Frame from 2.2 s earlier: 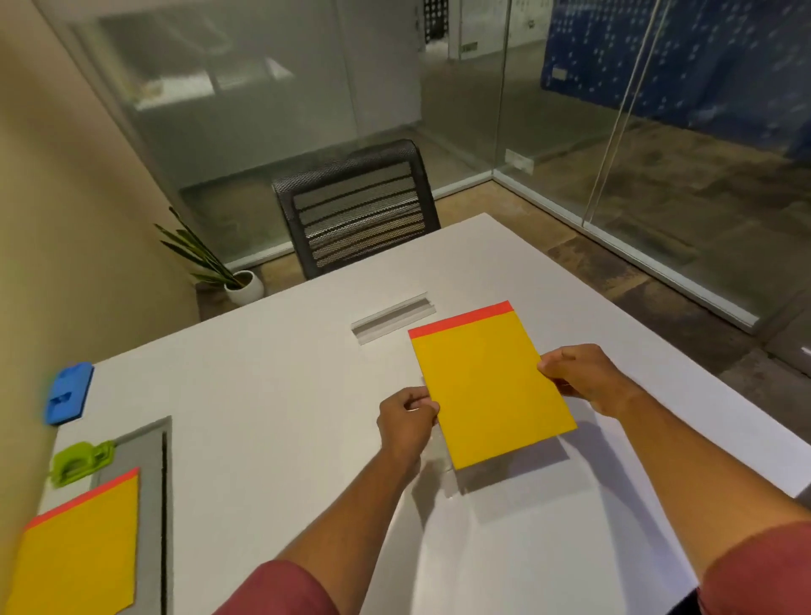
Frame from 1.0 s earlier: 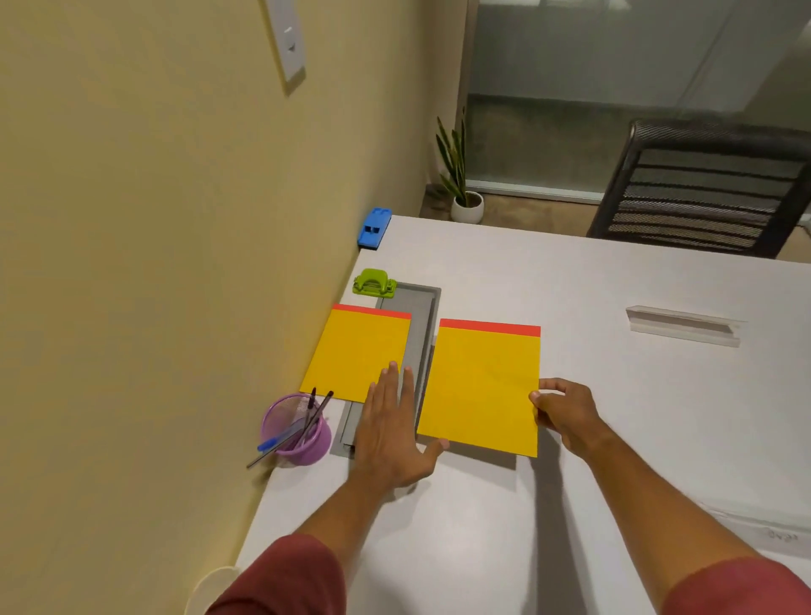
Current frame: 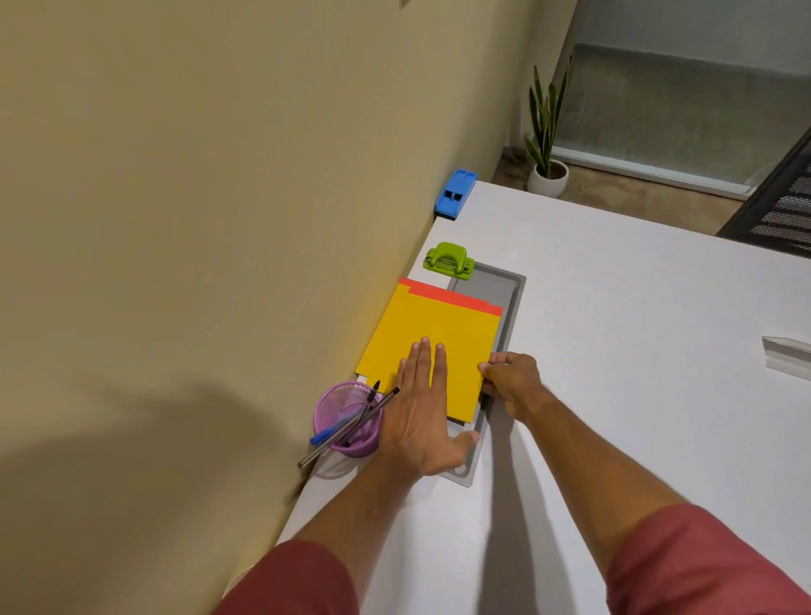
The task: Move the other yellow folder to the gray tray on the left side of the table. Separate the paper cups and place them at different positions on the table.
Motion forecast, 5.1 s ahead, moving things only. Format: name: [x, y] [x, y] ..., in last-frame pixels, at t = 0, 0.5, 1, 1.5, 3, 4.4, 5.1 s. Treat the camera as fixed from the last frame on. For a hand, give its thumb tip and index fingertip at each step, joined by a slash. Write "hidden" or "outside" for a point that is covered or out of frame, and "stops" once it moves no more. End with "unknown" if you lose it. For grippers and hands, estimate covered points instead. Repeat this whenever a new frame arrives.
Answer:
yellow folder with red strip: [441, 349] [424, 341] stops
white paper cup: [245, 589] [245, 589] [245, 589] [440, 394] [343, 545] outside outside
left hand: [480, 426]/[437, 338] [476, 417]/[434, 333] [478, 415]/[436, 332] [489, 432]/[453, 346] outside/[276, 567] outside/[431, 568] outside
right hand: [481, 367]/[482, 361] [467, 357]/[475, 353] [471, 357]/[473, 367] [490, 396]/[521, 357] outside/[378, 538] outside outside

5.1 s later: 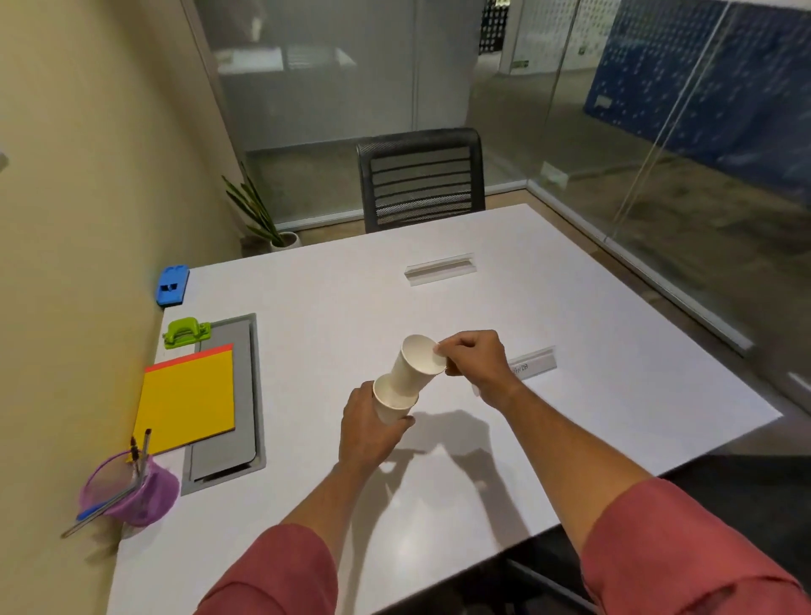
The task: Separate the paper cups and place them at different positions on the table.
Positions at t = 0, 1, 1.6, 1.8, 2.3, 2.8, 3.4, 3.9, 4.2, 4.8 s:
white paper cup: [530, 330] [575, 329] [577, 348] stops
white paper cup: [392, 401] [463, 345] [462, 344] [460, 348] [458, 343] [456, 328] [500, 325] [769, 431] outside hidden
left hand: [413, 421]/[385, 394] [480, 360]/[460, 339] [477, 359]/[461, 338] [473, 364]/[457, 342] [474, 361]/[453, 338] [477, 344]/[456, 327] [492, 362]/[477, 310] [699, 443]/[692, 320] outside outside
right hand: [440, 353]/[440, 357] [591, 322]/[598, 327] [593, 342]/[595, 342] [593, 344]/[596, 347] [577, 326]/[583, 328] [459, 336]/[465, 320] [478, 329]/[512, 312] [739, 419]/outside outside unknown

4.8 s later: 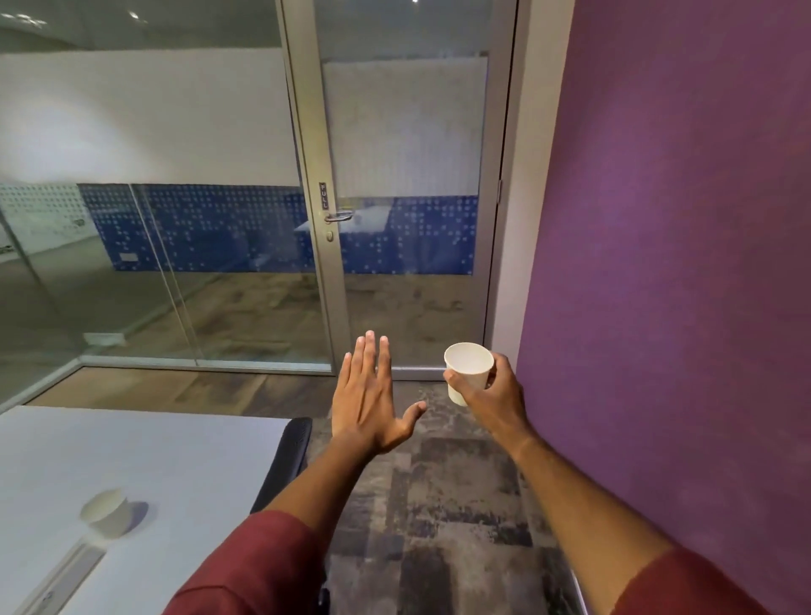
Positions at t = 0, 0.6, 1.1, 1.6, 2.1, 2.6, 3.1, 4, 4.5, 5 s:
white paper cup: [468, 370] [434, 284] [383, 251] [315, 241] [219, 245] [111, 255] outside outside outside outside
left hand: [426, 397]/[379, 335] [409, 301]/[377, 266] [370, 263]/[339, 238] [314, 251]/[280, 232] [218, 256]/[180, 239] [116, 264]/[70, 253] outside outside outside outside
right hand: [446, 371]/[477, 354] [420, 283]/[439, 276] [373, 249]/[384, 243] [310, 241]/[314, 236] [213, 246]/[216, 241] [107, 256]/[108, 252] outside outside outside outside

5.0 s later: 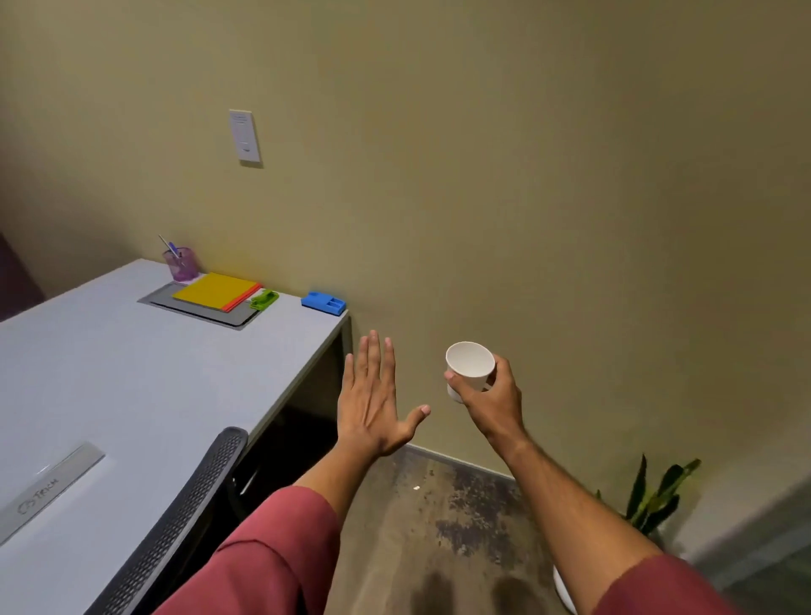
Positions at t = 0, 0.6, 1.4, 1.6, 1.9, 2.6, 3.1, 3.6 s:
white paper cup: [469, 369] [373, 292] [216, 293] [185, 302] [144, 329] [111, 394] [107, 406] [107, 397]
left hand: [429, 399]/[380, 337] [366, 326]/[312, 293] [222, 327]/[152, 320] [199, 334]/[124, 331] [170, 356]/[89, 366] [140, 393]/[59, 421] [131, 405]/[52, 438] [128, 386]/[42, 407]
right hand: [448, 372]/[478, 355] [359, 303]/[369, 284] [208, 306]/[211, 290] [178, 316]/[179, 300] [141, 344]/[135, 329] [120, 408]/[102, 395] [118, 418]/[99, 404] [125, 392]/[105, 374]

